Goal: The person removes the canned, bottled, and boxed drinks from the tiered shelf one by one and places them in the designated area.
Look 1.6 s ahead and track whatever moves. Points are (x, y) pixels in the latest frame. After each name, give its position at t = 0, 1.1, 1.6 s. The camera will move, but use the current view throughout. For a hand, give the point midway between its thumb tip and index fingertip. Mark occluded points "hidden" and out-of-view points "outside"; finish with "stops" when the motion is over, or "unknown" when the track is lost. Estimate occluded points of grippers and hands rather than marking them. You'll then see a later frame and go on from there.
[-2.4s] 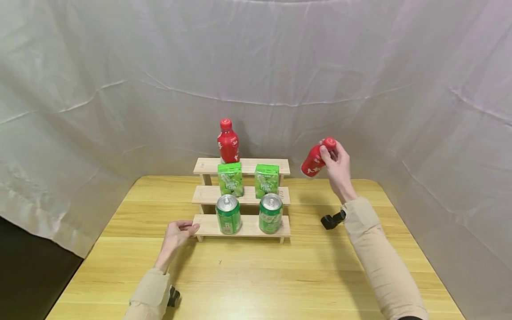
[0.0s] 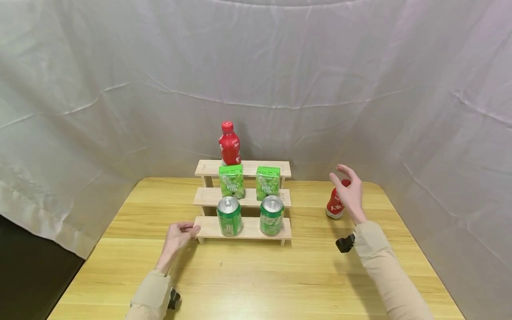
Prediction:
right hand: (336, 169) (273, 149) (247, 141)

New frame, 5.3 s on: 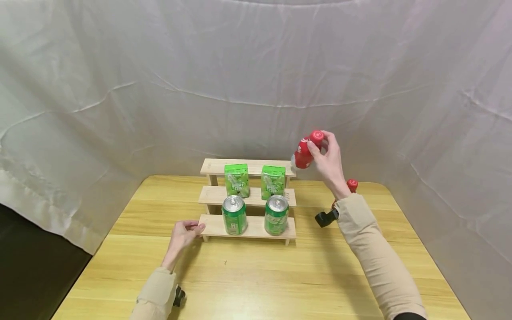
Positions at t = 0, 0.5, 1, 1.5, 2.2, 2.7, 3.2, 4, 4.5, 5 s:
red drink bottle: (306, 151) (315, 179) (315, 194) (318, 195) stops
right hand: (314, 139) (323, 162) (323, 178) (323, 181) (322, 180) (322, 178) (315, 171) (284, 168) (277, 170) (279, 172)

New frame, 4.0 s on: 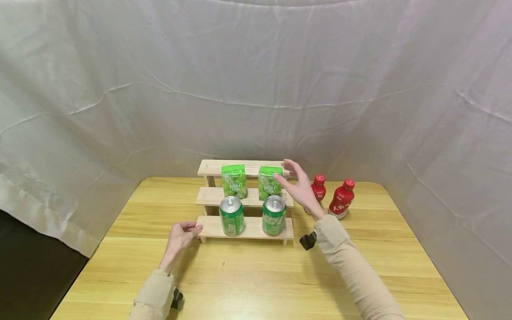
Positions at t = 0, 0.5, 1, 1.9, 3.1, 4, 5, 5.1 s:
green drink carton: (270, 182) (270, 183) (272, 182) (315, 187) (347, 219) stops
right hand: (281, 168) (274, 170) (276, 172) (323, 176) (355, 206) (356, 208) (350, 190) (348, 188)

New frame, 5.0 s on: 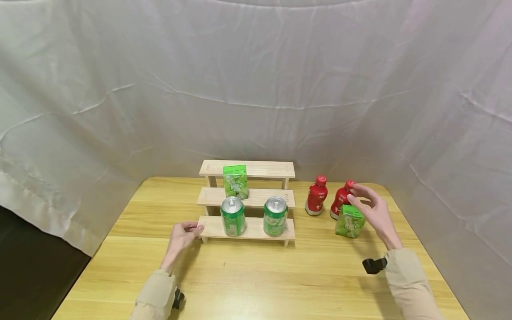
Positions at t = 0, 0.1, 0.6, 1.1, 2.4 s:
right hand: (351, 191) (349, 189) (330, 180) (300, 172) (253, 166)

